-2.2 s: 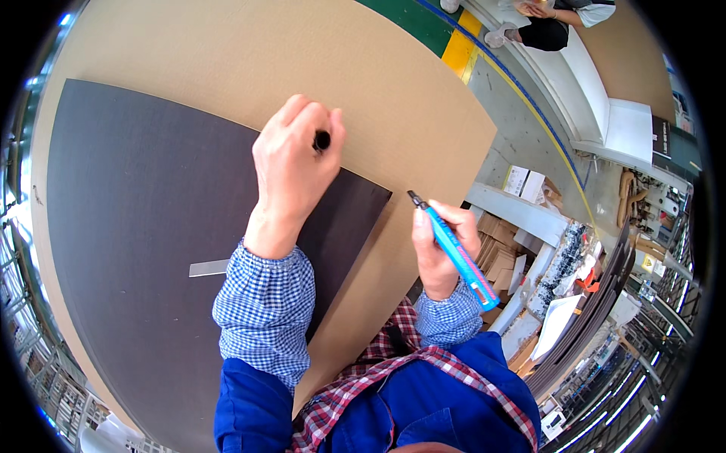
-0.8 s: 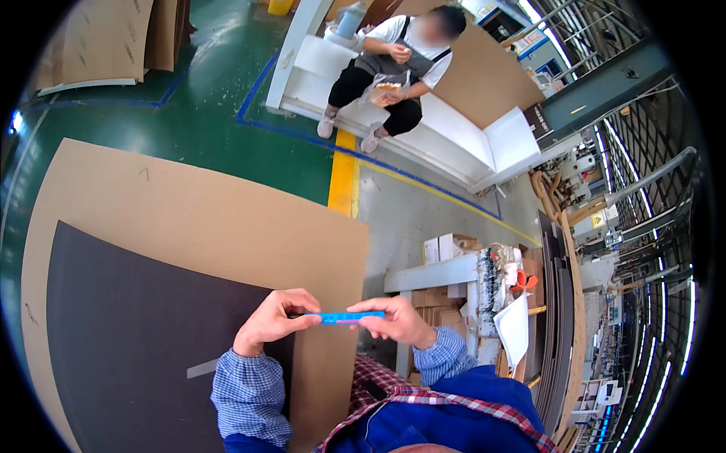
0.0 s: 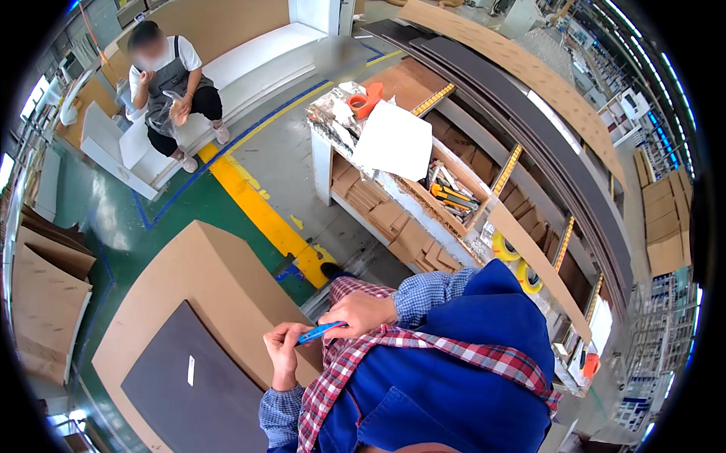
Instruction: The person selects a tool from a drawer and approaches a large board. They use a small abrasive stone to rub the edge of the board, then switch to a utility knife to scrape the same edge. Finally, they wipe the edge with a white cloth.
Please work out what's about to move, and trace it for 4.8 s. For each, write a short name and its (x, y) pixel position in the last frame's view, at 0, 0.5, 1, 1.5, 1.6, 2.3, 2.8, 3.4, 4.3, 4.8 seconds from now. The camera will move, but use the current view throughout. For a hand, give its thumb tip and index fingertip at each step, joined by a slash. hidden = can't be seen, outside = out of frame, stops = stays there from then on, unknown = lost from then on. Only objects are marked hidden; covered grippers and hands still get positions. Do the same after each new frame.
blue marker pen: (319, 332) (338, 303) (394, 228) (434, 171) (448, 185) (448, 185) (448, 185) hidden hidden hidden
white cloth: (344, 111) (344, 111) (344, 111) (344, 111) (344, 111) (344, 111) (344, 111) (341, 115) (316, 97) (217, 296)
left hand: (295, 327)/(304, 330) (310, 310)/(318, 306) (285, 325)/(286, 325) (261, 397)/(248, 405) (261, 393)/(246, 402) (241, 400)/(235, 410) (237, 402)/(231, 411) (243, 409)/(248, 423) (246, 411)/(253, 418) (227, 399)/(234, 415)
right hand: (330, 341)/(325, 332) (351, 305)/(341, 297) (456, 170)/(461, 166) (437, 169)/(440, 157) (415, 175)/(417, 163) (264, 253)/(267, 246) (328, 191)/(332, 191) (345, 121)/(351, 111) (318, 104)/(328, 94) (220, 293)/(214, 280)

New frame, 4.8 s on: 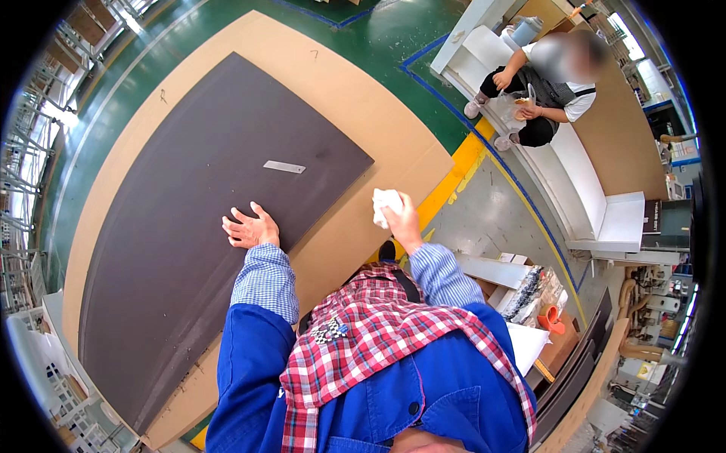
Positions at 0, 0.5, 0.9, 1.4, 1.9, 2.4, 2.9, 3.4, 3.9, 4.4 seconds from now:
white cloth: (386, 205) (362, 186) (360, 173) (320, 222) (304, 222) (350, 171) (439, 138) (415, 145) (555, 172) (525, 242)
right hand: (387, 205)/(397, 194) (359, 192)/(367, 177) (367, 188)/(365, 165) (335, 225)/(323, 205) (319, 227)/(307, 215) (365, 178)/(355, 166) (433, 151)/(432, 134) (423, 155)/(419, 145) (535, 202)/(608, 197) (508, 265)/(535, 256)

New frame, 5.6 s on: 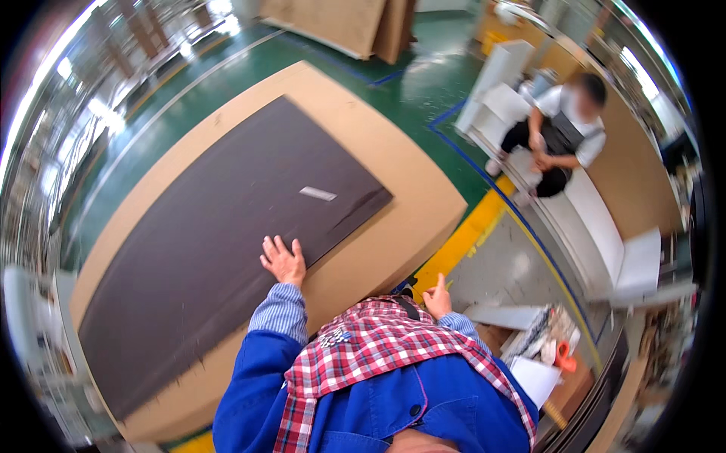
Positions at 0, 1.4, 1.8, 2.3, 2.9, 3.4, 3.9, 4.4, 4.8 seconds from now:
flat metal scraper blade: (318, 194) (334, 195) (427, 283) (478, 436) outside hidden hidden hidden hidden
left hand: (296, 242)/(277, 236) (310, 245)/(290, 230) (297, 249)/(283, 236) (290, 238)/(279, 222) (274, 245)/(263, 229) (232, 307)/(220, 291) (230, 339)/(218, 331) (278, 274)/(253, 279) (298, 254)/(275, 265)
right hand: (424, 290)/(440, 270) (342, 207)/(343, 200) (420, 298)/(422, 296) (457, 431)/(461, 430) outside outside (426, 406)/(433, 405) (526, 308)/(532, 298) (620, 202)/(641, 199)

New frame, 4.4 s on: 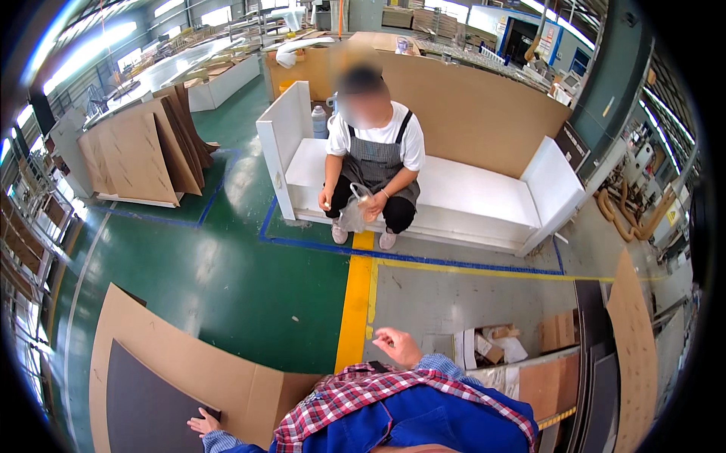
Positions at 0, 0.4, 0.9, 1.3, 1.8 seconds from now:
left hand: (202, 409)/(191, 419) (207, 389)/(198, 404) (243, 316)/(237, 326) (259, 301)/(259, 313) (307, 319)/(315, 326)
right hand: (375, 342)/(379, 330) (375, 205)/(403, 177) (328, 149)/(346, 129) (321, 79)/(333, 66) (319, 198)/(320, 202)

